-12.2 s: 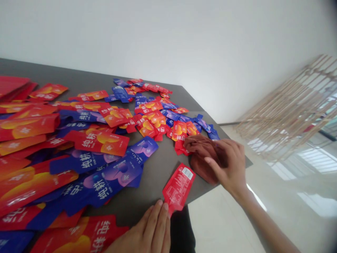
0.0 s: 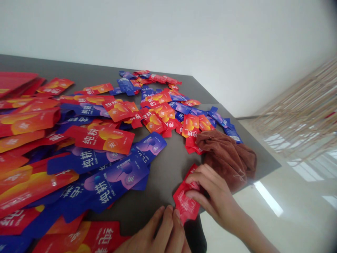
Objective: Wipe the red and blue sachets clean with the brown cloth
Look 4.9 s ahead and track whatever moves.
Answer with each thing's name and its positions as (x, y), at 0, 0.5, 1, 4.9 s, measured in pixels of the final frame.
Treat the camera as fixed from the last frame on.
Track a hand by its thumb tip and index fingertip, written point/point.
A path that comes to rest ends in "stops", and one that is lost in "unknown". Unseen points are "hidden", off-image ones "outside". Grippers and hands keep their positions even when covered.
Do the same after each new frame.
right hand: (188, 192)/(188, 189) (187, 193)/(192, 184) (190, 193)/(186, 185) (194, 181)/(189, 182)

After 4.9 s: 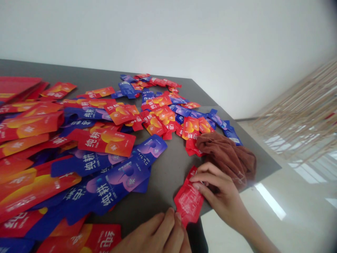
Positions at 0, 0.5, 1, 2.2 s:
right hand: (195, 183)/(190, 184) (192, 183)/(193, 187) (194, 188)/(189, 187) (189, 199)/(186, 194)

